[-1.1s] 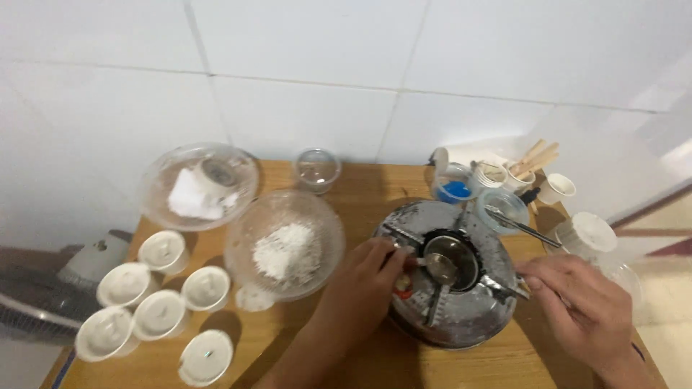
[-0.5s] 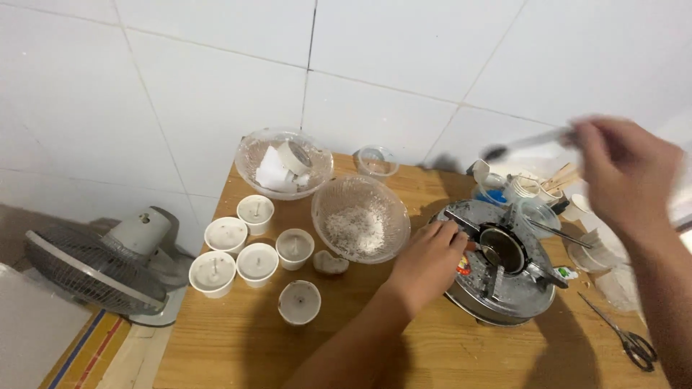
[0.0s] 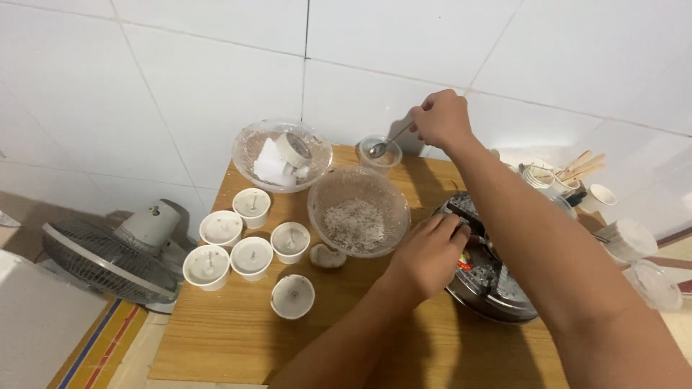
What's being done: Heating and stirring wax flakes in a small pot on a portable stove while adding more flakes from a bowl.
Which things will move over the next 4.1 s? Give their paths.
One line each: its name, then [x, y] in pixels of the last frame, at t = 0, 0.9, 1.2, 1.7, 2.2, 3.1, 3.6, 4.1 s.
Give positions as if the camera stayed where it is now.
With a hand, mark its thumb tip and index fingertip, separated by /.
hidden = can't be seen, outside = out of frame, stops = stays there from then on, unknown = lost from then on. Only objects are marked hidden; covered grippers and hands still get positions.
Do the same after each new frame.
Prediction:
metal spoon: [394, 138] [395, 153] stops
empty white paper cup: [598, 198] [598, 198] [598, 198] [638, 180] [630, 335] [624, 332] [618, 329] [628, 348]
left hand: [450, 249]/[463, 229] [458, 251]/[470, 238] [453, 250]/[463, 234] [456, 248]/[459, 231] [461, 246]/[467, 232] stops
right hand: [420, 114]/[415, 128] outside [658, 187]/[657, 170] [626, 191]/[629, 168] [618, 351]/[615, 304] [595, 335]/[624, 307] [593, 333]/[626, 311] [587, 336]/[628, 324]

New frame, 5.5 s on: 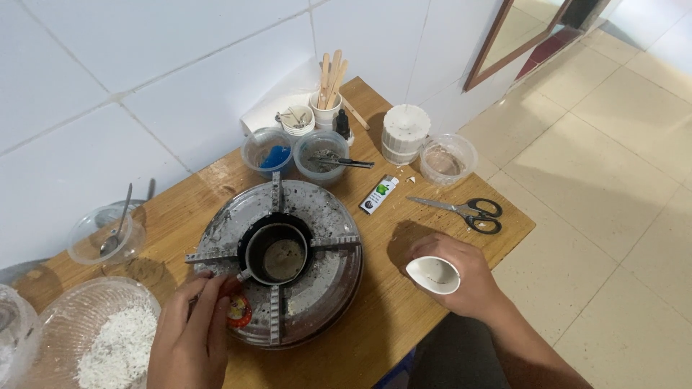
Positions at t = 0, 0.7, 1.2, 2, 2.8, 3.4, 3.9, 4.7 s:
empty white paper cup: [435, 274] [433, 263] [441, 265] [446, 262] [443, 263] [435, 260] [437, 263] [438, 265]
right hand: [407, 279]/[410, 264] [402, 280]/[410, 243] [404, 280]/[422, 247] [408, 280]/[421, 246] [406, 283]/[423, 243] [401, 274]/[407, 245] [405, 280]/[413, 252] [404, 282]/[414, 249]

